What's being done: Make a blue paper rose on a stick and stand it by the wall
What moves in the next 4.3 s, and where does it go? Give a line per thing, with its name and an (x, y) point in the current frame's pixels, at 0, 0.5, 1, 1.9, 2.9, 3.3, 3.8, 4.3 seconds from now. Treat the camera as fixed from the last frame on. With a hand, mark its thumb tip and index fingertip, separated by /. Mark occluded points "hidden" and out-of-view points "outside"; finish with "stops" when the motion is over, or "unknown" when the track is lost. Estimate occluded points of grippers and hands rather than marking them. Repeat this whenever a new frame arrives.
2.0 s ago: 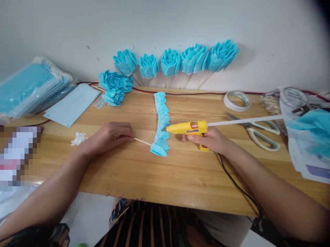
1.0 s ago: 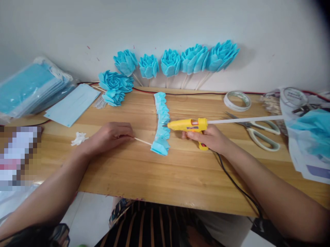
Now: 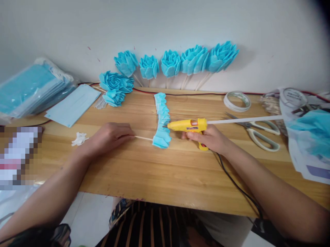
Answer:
yellow hot glue gun: (190, 126) (191, 126) (197, 121) (188, 124) (200, 121) (195, 127) (191, 129) (190, 128)
blue paper rose on a stick: (161, 137) (161, 138) (161, 146) (155, 145) (158, 139) stops
left hand: (134, 136)/(132, 140) (133, 137)/(132, 141) (132, 139)/(133, 144) (127, 137)/(128, 140) (131, 136)/(131, 141) stops
right hand: (186, 134)/(182, 137) (187, 134)/(183, 137) (201, 123)/(190, 135) (195, 126)/(178, 136) (199, 125)/(191, 129) (193, 132)/(188, 140) (188, 135)/(186, 142) (186, 134)/(186, 141)

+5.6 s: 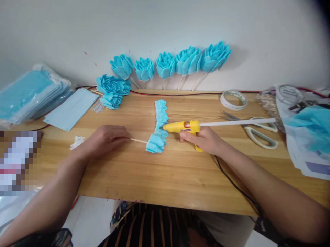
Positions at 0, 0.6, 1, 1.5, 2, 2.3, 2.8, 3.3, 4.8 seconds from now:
yellow hot glue gun: (184, 128) (184, 128) (184, 128) (188, 131) (191, 126) (187, 129) stops
left hand: (128, 138)/(129, 141) (127, 136)/(129, 139) (126, 137)/(129, 140) (126, 140)/(128, 144) (126, 140)/(128, 144) (127, 140)/(128, 144) (127, 139)/(128, 143) (126, 139)/(129, 143) (135, 132)/(137, 137)
right hand: (179, 134)/(182, 141) (179, 134)/(181, 141) (179, 135)/(182, 141) (185, 137)/(186, 144) (187, 132)/(187, 142) (182, 135)/(186, 142) stops

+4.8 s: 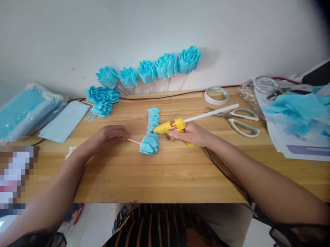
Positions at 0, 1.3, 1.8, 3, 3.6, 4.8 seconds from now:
left hand: (125, 137)/(128, 141) (122, 141)/(125, 147) (123, 141)/(126, 145) (122, 140)/(123, 145) stops

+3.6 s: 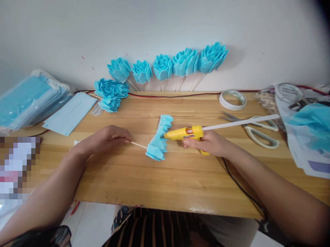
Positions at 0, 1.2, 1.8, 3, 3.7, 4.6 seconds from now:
yellow hot glue gun: (187, 133) (186, 130) (189, 130) (189, 131) (189, 131) (194, 125)
right hand: (181, 142)/(184, 146) (180, 136)/(183, 142) (183, 138)/(187, 145) (184, 138)/(187, 143) (183, 139)/(187, 145) (190, 129)/(189, 139)

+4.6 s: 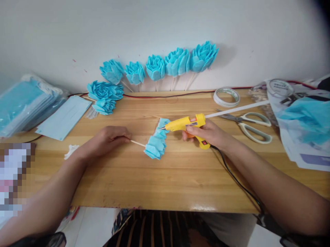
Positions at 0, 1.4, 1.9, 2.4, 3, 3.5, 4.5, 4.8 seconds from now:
left hand: (129, 138)/(129, 142) (127, 141)/(126, 145) (127, 141)/(126, 145) (126, 140)/(123, 145) (125, 139)/(122, 144) (127, 138)/(123, 143) (127, 138)/(129, 141) (127, 137)/(129, 140)

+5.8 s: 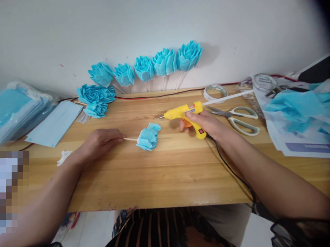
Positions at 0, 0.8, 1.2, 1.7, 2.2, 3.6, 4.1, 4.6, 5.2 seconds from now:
yellow hot glue gun: (187, 113) (188, 109) (183, 117) (180, 121) (178, 123) (177, 123) (181, 122) (179, 121) (175, 124)
right hand: (182, 113)/(181, 124) (190, 103)/(183, 117) (179, 117)/(177, 125) (176, 125)/(177, 135) (174, 127)/(175, 137) (172, 129)/(179, 139) (175, 128)/(186, 139) (174, 126)/(176, 135) (170, 128)/(178, 138)

